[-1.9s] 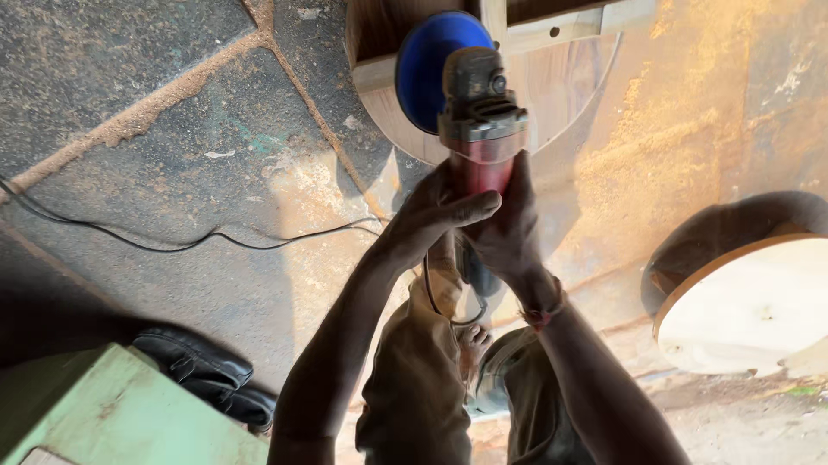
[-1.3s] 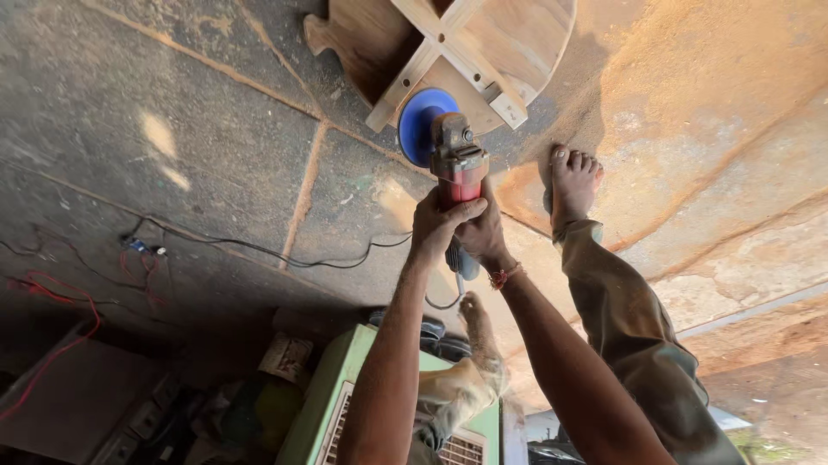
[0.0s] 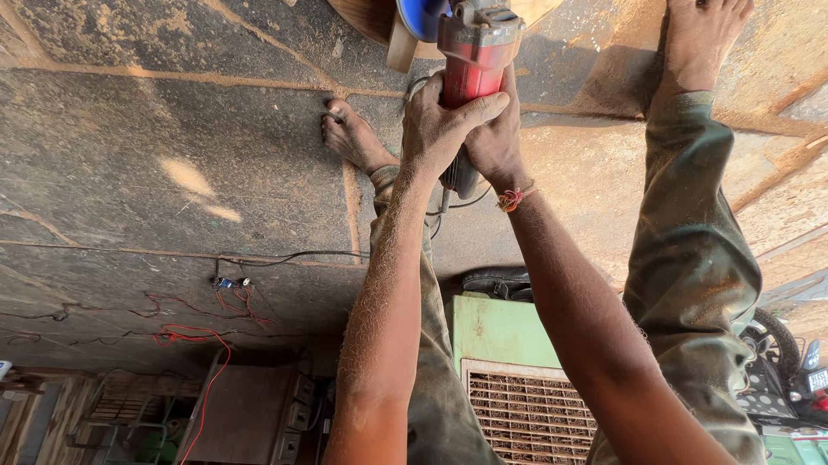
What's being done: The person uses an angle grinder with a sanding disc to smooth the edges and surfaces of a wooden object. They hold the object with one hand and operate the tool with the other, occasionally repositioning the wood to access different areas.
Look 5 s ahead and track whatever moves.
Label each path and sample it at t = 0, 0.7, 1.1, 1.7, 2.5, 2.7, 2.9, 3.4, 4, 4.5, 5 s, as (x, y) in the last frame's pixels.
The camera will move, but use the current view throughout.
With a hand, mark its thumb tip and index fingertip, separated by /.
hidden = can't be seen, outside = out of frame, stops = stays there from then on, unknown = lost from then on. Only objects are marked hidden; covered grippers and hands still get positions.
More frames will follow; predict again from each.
red angle grinder with blue disc: (475, 71) (469, 69) (437, 98) (421, 86) (423, 87) (424, 86) (401, 108) (498, 42) outside outside outside
left hand: (503, 104)/(474, 87) (496, 108)/(469, 98) (448, 136)/(473, 122) (425, 114)/(459, 105) (432, 120)/(453, 111) (431, 119)/(452, 109) (417, 139)/(443, 126) (522, 75)/(556, 47) outside outside outside
right hand: (455, 105)/(472, 69) (454, 111)/(469, 74) (436, 150)/(462, 108) (428, 130)/(453, 91) (428, 138)/(451, 93) (430, 140)/(452, 95) (421, 161)/(431, 120) (485, 93)/(493, 49) (483, 9)/outside (485, 10)/outside (480, 4)/outside

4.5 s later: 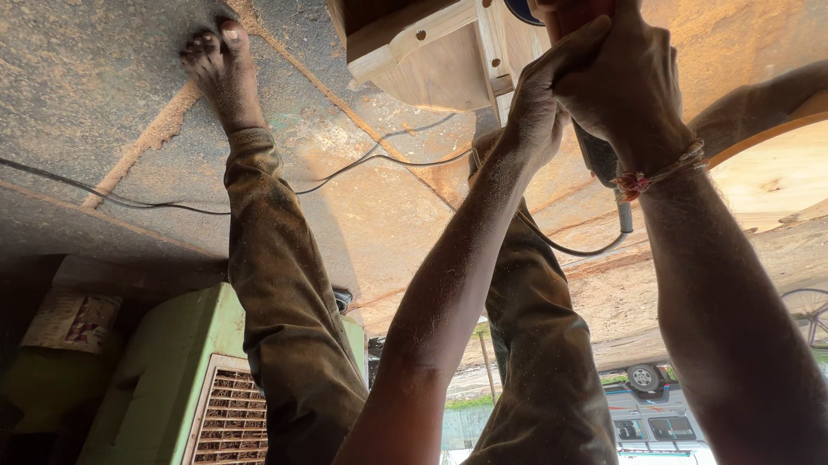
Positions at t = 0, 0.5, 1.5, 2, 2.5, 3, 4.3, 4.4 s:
red angle grinder with blue disc: (578, 15) (595, 25) (652, 193) (667, 192) (673, 194) (529, 169) (411, 129) (411, 130)
round low wooden stool: (470, 28) (470, 28) (470, 28) (435, 25) (395, 22) (444, 84) stops
left hand: (571, 43)/(600, 29) (595, 44)/(619, 32) (407, 68)/(414, 3) unknown
right hand: (573, 65)/(600, 8) (600, 63)/(620, 19) (611, 214)/(610, 188) (623, 213)/(622, 195) (631, 220)/(642, 191) (492, 209)/(538, 179) (405, 167)/(432, 153) (404, 170)/(431, 155)

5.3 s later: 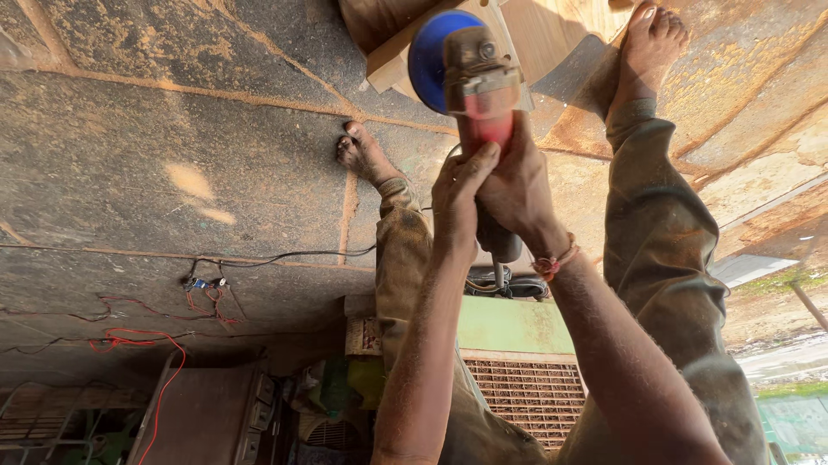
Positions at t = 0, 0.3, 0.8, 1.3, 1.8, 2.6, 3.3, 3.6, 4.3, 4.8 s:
red angle grinder with blue disc: (488, 114) (554, 105) (545, 78) (552, 78) (513, 96) (583, 100) (615, 69) (662, 43) (680, 28) (693, 27)
round low wooden stool: (505, 19) (505, 19) (505, 19) (505, 19) (505, 19) (505, 19) (505, 19) (505, 19) (505, 19) outside
left hand: (485, 151)/(484, 151) (550, 152)/(529, 145) (553, 128)/(523, 122) (561, 127)/(532, 124) (515, 135)/(545, 128) (559, 243)/(529, 196) (533, 212)/(509, 177) (424, 63)/(359, 38) outside (431, 44)/(406, 48)
right hand: (464, 157)/(493, 127) (525, 154)/(544, 109) (529, 128)/(532, 85) (538, 126)/(540, 88) (513, 132)/(544, 97) (539, 146)/(582, 100) (563, 115)/(610, 62) (591, 81)/(664, 25) (612, 67)/(690, 10) (619, 66)/(709, 12)

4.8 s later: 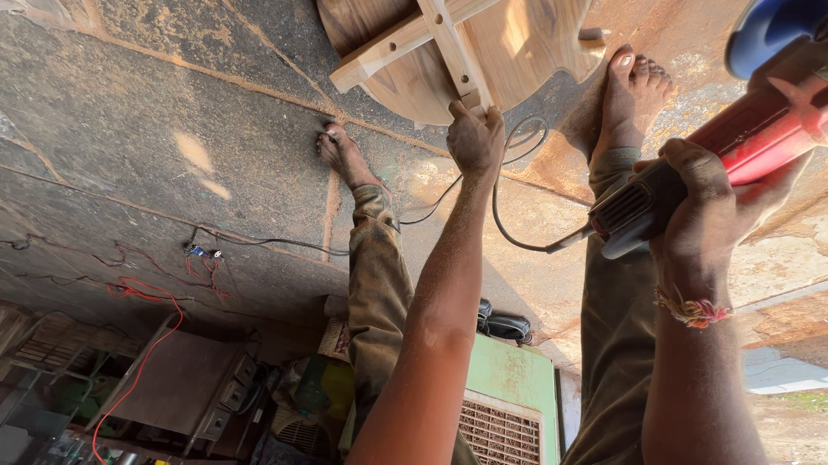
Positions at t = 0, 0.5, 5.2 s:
red angle grinder with blue disc: (763, 132) (781, 154) (761, 61)
round low wooden stool: (450, 32) (399, 33) (417, 16)
left hand: (488, 109)/(464, 110) (302, 62)/(222, 28) outside
right hand: (675, 161)/(784, 117) (716, 161)/(798, 137) (680, 98)/(781, 35)

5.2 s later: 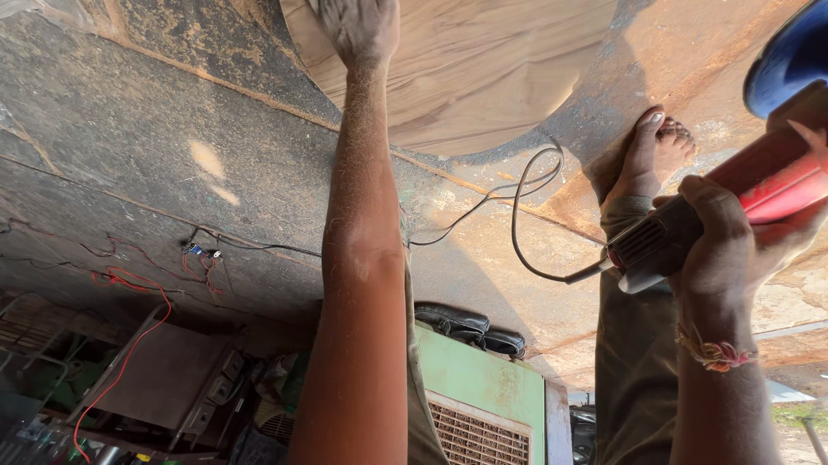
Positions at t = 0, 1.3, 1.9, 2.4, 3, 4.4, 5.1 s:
red angle grinder with blue disc: (774, 174) (747, 168) (642, 175) (653, 196) (656, 183) (730, 206) outside
round low wooden stool: (459, 52) (477, 61) (438, 94) (438, 94) (438, 94) (453, 53) (617, 80)
left hand: outside (404, 104)/(409, 115) (586, 294)/(595, 257) (593, 312)/(591, 277) (581, 317)/(590, 265) outside (486, 144)/(518, 90)
right hand: (694, 191)/(797, 152) (675, 191)/(768, 147) (583, 230)/(594, 198) (618, 214)/(616, 182) (618, 198)/(614, 167) (670, 220)/(688, 200) (808, 273)/outside

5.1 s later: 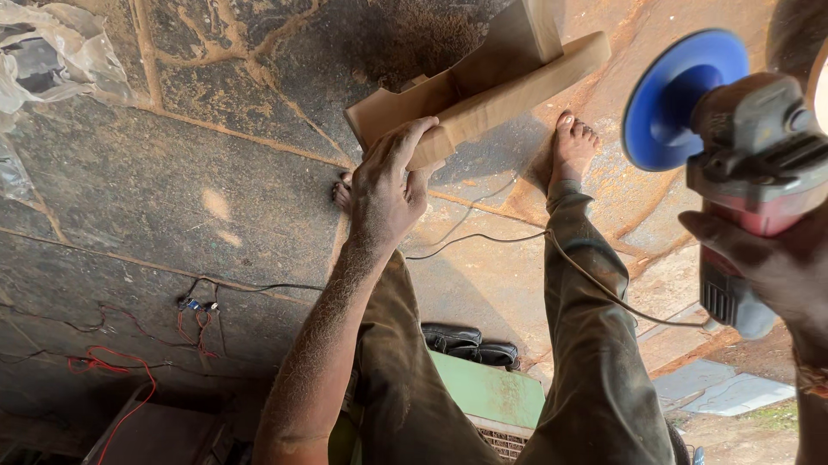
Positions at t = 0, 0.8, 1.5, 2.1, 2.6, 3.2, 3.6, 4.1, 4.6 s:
red angle grinder with blue disc: (754, 187) (610, 173) (591, 192) (665, 159) (604, 198) (564, 193) (654, 166) (546, 211) (589, 192)
round low wooden stool: (481, 93) (496, 109) (516, 106) (487, 126) (475, 111) (473, 115) (484, 116) (483, 106) (465, 107)
left hand: (413, 167)/(428, 117) (388, 184)/(393, 142) (390, 183)/(385, 143) (358, 201)/(354, 175) (376, 194)/(371, 160) (375, 197)/(370, 167) (369, 198)/(367, 168) (369, 199)/(364, 167) (363, 197)/(358, 166)
right hand: (689, 223)/(716, 192) (580, 206)/(619, 148) (568, 230)/(600, 176) (624, 195)/(646, 162) (572, 230)/(610, 182) (551, 224)/(582, 163) (610, 196)/(645, 164) (542, 242)/(578, 183) (566, 222)/(601, 174)

